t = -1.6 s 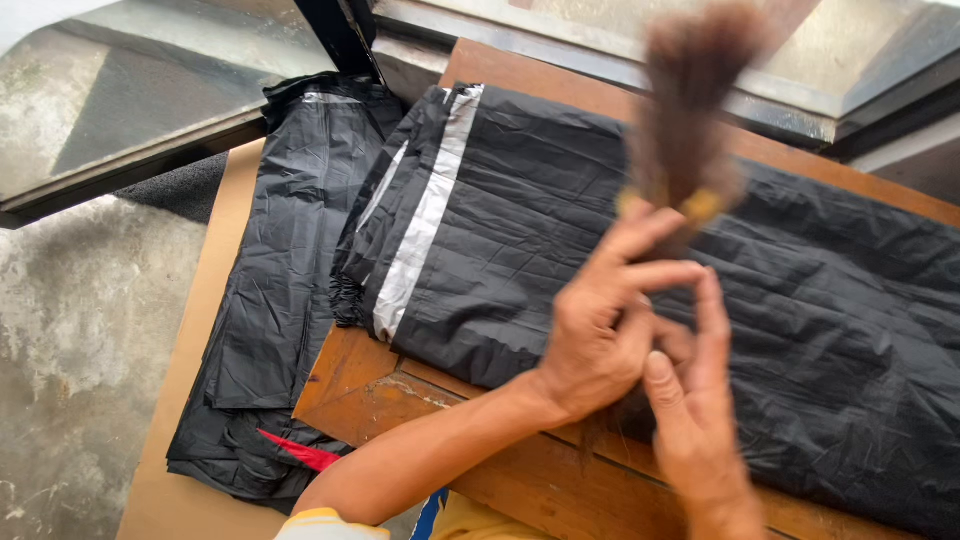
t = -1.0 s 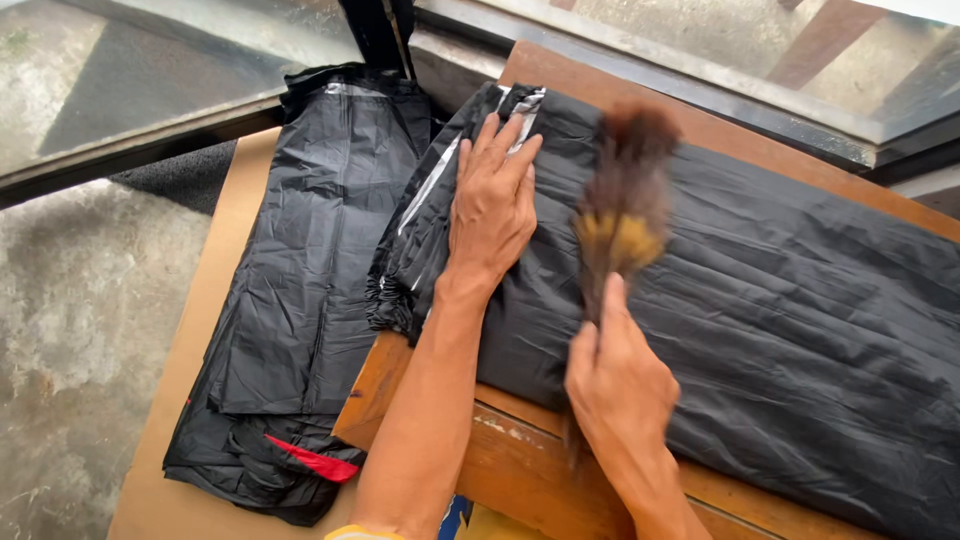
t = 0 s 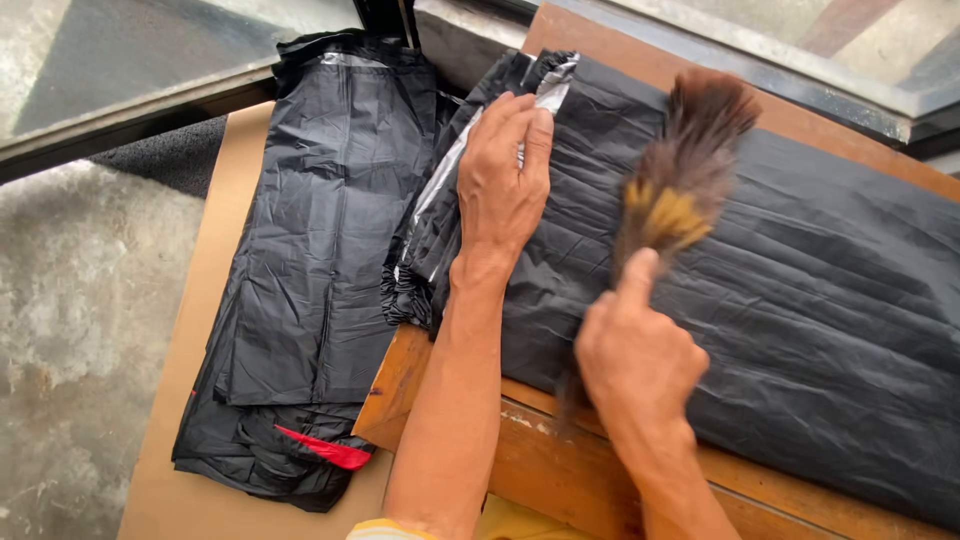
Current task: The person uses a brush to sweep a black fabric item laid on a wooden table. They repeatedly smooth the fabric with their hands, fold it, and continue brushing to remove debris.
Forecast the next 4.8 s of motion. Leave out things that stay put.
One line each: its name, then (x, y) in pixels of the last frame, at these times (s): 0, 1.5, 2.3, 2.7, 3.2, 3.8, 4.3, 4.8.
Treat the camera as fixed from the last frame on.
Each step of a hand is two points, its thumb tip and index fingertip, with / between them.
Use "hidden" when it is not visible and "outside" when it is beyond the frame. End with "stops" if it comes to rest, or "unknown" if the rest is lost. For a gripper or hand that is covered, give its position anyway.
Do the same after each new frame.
brown and yellow feather duster: (667, 207) (919, 288) outside outside outside outside outside outside
black rain pants with reflective stripe: (750, 285) (750, 285) (769, 338) (737, 367) (795, 355) (733, 302) (849, 339) (849, 339)
left hand: (548, 117)/(546, 114) (825, 398)/(858, 314) (896, 286)/(942, 150) (795, 283)/(808, 209) (880, 259)/(870, 235) (623, 388)/(635, 401) outside outside
right hand: (610, 302)/(653, 252) (935, 400)/outside outside outside outside outside outside outside

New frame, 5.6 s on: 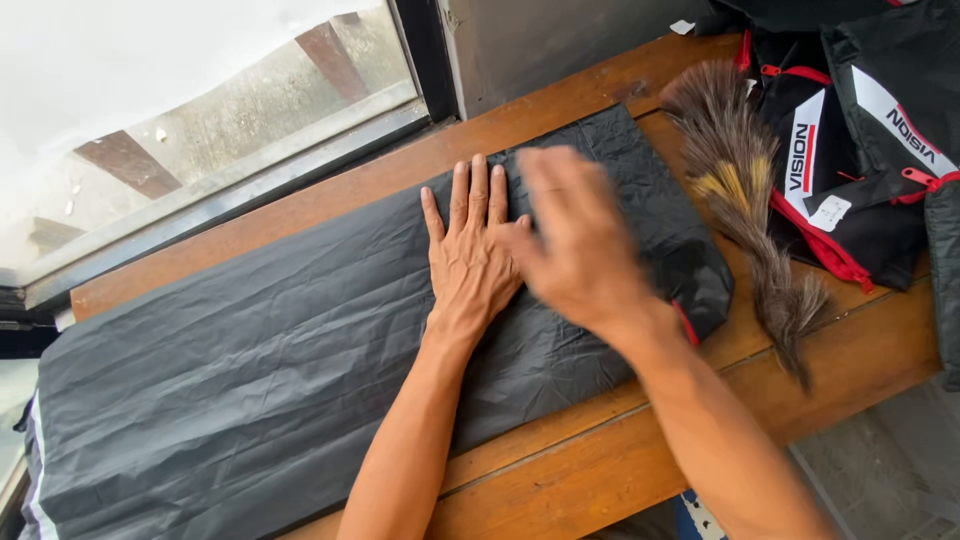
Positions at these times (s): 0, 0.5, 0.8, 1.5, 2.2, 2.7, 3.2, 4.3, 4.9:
left hand: (526, 221)/(498, 168) (521, 217)/(496, 164) (526, 210)/(494, 159) (529, 212)/(496, 161) (533, 212)/(497, 160) (526, 214)/(497, 155) (525, 212)/(500, 156) (371, 252)/(321, 217) (363, 255)/(322, 217)
right hand: (497, 232)/(521, 157) (475, 210)/(487, 144) (545, 147)/(575, 95) (519, 347)/(526, 234) (616, 265)/(658, 200) (468, 209)/(495, 137) (471, 218)/(497, 131) (456, 204)/(478, 145) (298, 280)/(320, 217)

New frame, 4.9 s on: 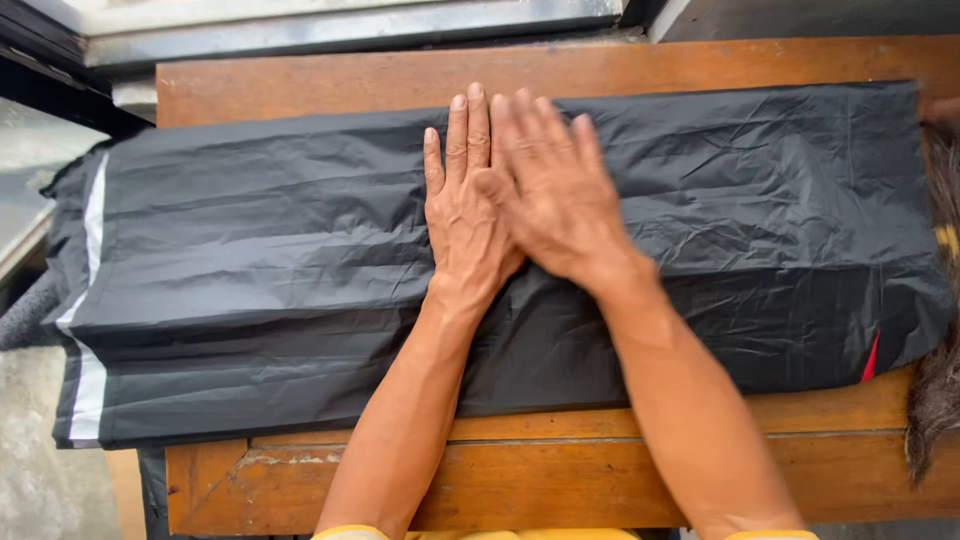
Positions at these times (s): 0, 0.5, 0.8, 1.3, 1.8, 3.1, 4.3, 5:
left hand: (523, 166)/(500, 102) (557, 163)/(514, 98) (594, 244)/(564, 162) (608, 355)/(577, 280) (606, 360)/(577, 286) (573, 326)/(526, 238) (367, 175)/(327, 114) (369, 170)/(330, 109)
right hand: (482, 176)/(501, 101) (587, 180)/(630, 102) (587, 196)/(632, 117) (652, 341)/(711, 261) (597, 367)/(635, 271) (554, 277)/(584, 209) (283, 210)/(323, 122) (312, 215)/(357, 125)

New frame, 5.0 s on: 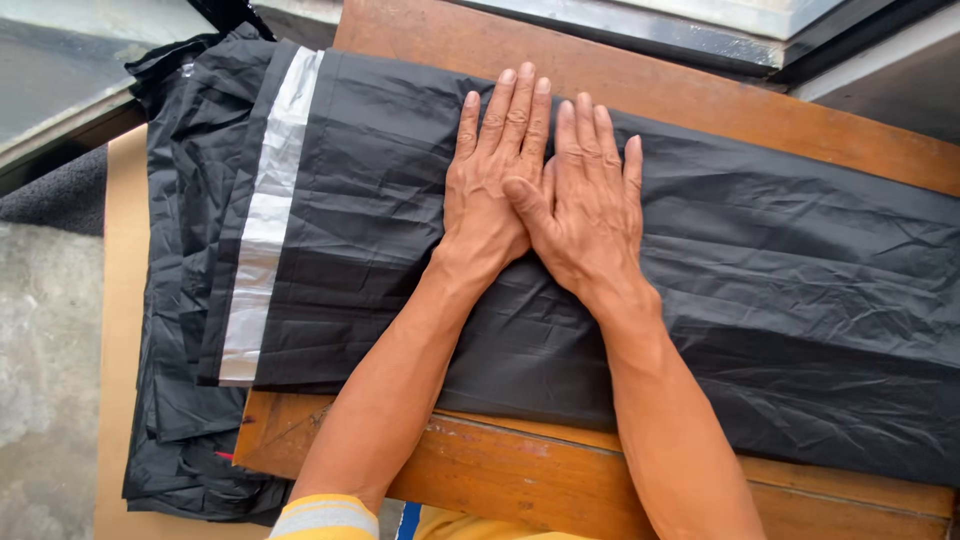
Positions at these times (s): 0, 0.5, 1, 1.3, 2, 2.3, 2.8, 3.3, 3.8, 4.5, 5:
black rain pants with reflective stripe: (660, 278) (673, 272) (709, 267) stops
left hand: (553, 152)/(544, 82) (592, 143)/(569, 67) (485, 118)/(455, 46) (465, 113)/(451, 48) (474, 113)/(463, 50) (475, 112)/(457, 47) (764, 315)/(780, 227) (519, 313)/(476, 242) (532, 313)/(501, 244) (670, 437)/(697, 377) (700, 438)/(740, 422)
right hand: (512, 183)/(567, 106) (667, 199)/(712, 131) (554, 162)/(621, 105) (424, 139)/(467, 65) (454, 158)/(491, 89) (733, 184)/(802, 135) (732, 282)/(774, 225) (713, 258)/(776, 217) (553, 339)/(610, 271) (778, 388)/(850, 318) outside

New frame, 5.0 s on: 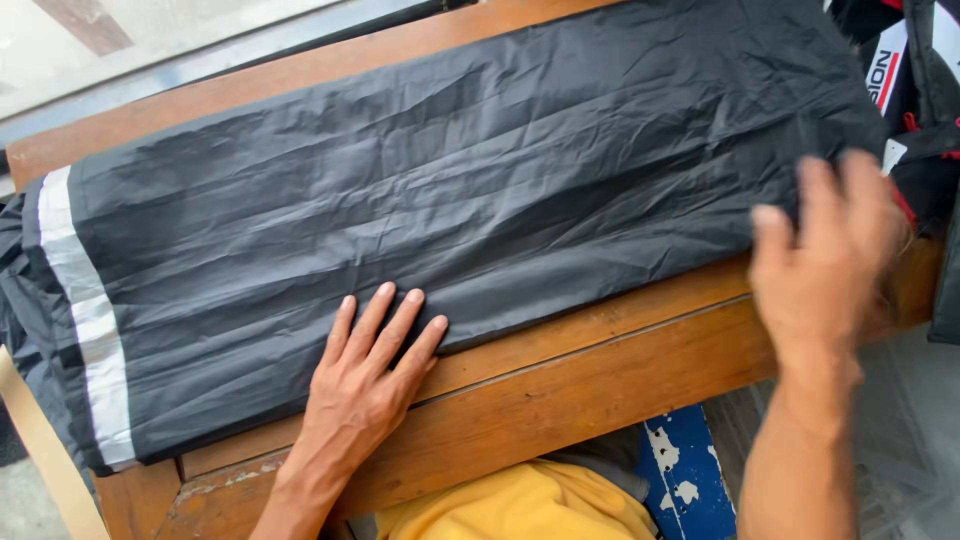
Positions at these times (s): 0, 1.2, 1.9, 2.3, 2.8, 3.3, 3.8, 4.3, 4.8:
brown and yellow feather duster: hidden (601, 506) (446, 377) (555, 352) (676, 325) hidden hidden hidden hidden
black rain pants with reflective stripe: (473, 218) (427, 253) (386, 255) (461, 198) stops
left hand: (432, 352)/(443, 321) (423, 331)/(460, 304) (365, 349)/(407, 312) (381, 445)/(376, 366) (414, 364)/(445, 320) (237, 416)/(252, 383) (205, 447)/(214, 396) (266, 420)/(259, 375) (230, 392)/(224, 346)
right hand: (763, 211)/(811, 165) (713, 509)/(677, 470) (541, 392)/(537, 365) (582, 370)/(590, 390) (683, 323)/(704, 288) (447, 433)/(409, 403) (306, 391)/(306, 398) (657, 324)/(661, 341) (683, 347)/(663, 363)

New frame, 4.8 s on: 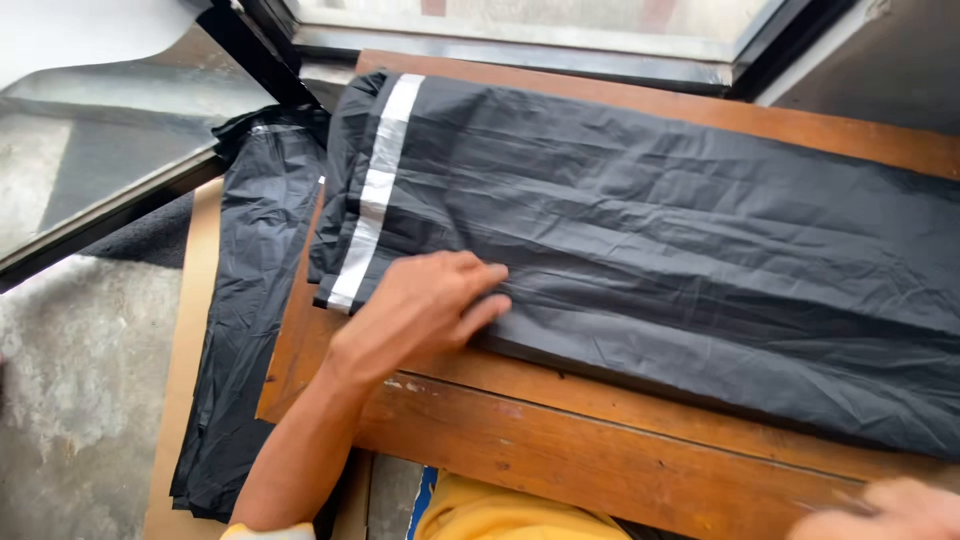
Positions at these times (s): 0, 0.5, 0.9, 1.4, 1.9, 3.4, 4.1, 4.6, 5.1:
brown and yellow feather duster: hidden (654, 210) (657, 212) (660, 208) (947, 286) outside outside outside hidden
black rain pants with reflective stripe: (675, 255) (694, 266) (660, 260) (677, 257) (677, 257) (712, 261) (711, 247) (678, 243) (622, 363)
left hand: (506, 305)/(506, 269) (404, 63)/(393, 80) (387, 65)/(376, 51) (378, 55)/(364, 27) (568, 359)/(604, 310) (581, 364)/(614, 340) (455, 294)/(502, 269) (417, 307)/(429, 276) (329, 246)/(308, 227)
right hand: (920, 494)/(875, 499) (673, 328)/(688, 296) (674, 326)/(690, 294) (669, 326)/(689, 291) (938, 406)/(947, 376) outside/(950, 394) outside outside outside

